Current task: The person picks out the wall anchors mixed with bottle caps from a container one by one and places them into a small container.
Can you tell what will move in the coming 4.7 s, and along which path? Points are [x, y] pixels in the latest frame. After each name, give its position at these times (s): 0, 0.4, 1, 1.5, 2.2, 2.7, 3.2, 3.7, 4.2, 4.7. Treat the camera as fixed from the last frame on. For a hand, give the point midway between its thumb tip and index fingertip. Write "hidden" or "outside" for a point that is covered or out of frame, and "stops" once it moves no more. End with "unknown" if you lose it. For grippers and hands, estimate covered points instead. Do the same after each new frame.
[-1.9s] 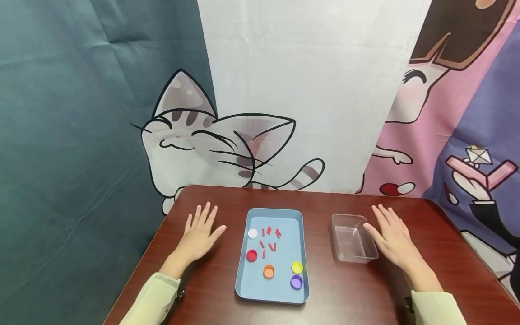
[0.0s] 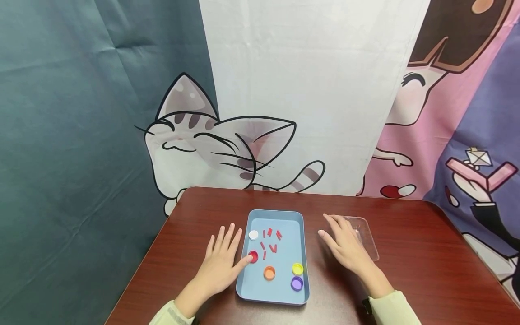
right hand: [322, 224] [314, 225] [303, 229] [295, 233] [282, 241] [278, 248] [276, 251] [275, 251] [275, 251] [278, 247]

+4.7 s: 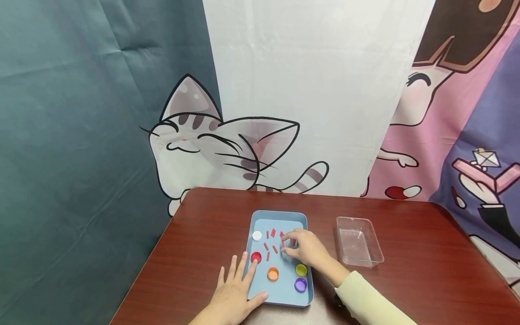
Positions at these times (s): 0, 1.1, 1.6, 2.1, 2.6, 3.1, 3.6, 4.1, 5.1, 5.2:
red wall anchor: [283, 245] [312, 232] [331, 228] [348, 227] [354, 225] [345, 243] stops
right hand: [282, 248] [314, 237] [331, 234] [349, 232] [355, 229] [353, 227] [337, 228] [324, 229] [302, 232] [300, 233]

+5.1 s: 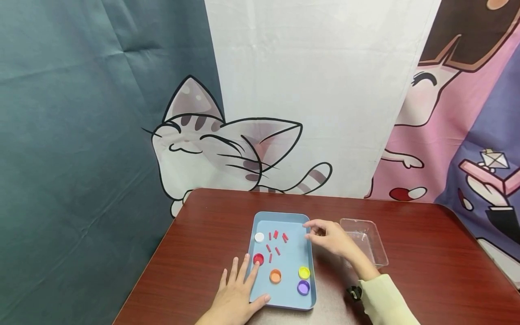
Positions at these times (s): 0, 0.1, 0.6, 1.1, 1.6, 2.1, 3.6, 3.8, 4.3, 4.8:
right hand: [304, 234] [303, 235] [294, 239] [286, 242] [282, 247] [277, 253] stops

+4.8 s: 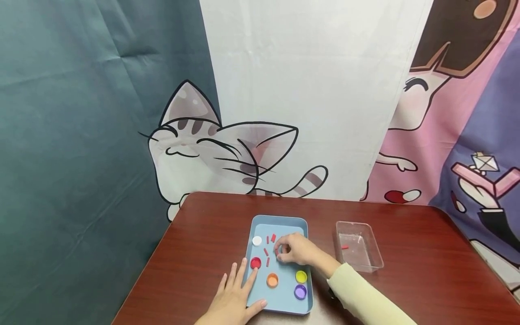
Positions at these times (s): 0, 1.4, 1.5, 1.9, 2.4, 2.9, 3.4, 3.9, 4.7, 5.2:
red wall anchor: [276, 254] [305, 236] [306, 236] [318, 234] [333, 232] [345, 232] [355, 233] [359, 233] hidden hidden
right hand: [276, 257] [305, 241] [307, 240] [319, 239] [334, 237] [347, 237] [356, 239] [361, 238] [340, 237] [323, 237]

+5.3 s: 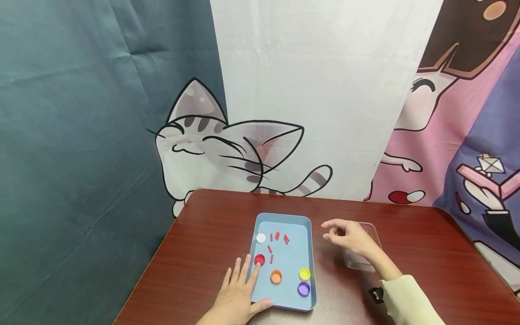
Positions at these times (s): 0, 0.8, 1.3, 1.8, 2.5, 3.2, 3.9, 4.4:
right hand: [324, 235] [299, 237] [286, 241] [278, 245] [271, 251] [269, 252] [268, 253] [274, 247]

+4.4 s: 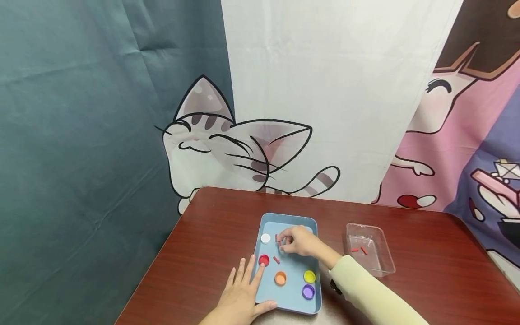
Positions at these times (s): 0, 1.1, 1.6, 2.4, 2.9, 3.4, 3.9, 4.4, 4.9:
red wall anchor: [279, 244] [307, 242] [319, 243] [349, 244] [360, 244] [369, 243] [374, 240] [372, 260] [372, 260]
right hand: [279, 248] [307, 246] [320, 247] [349, 248] [361, 248] [371, 246] [378, 244] [378, 239] [363, 237]

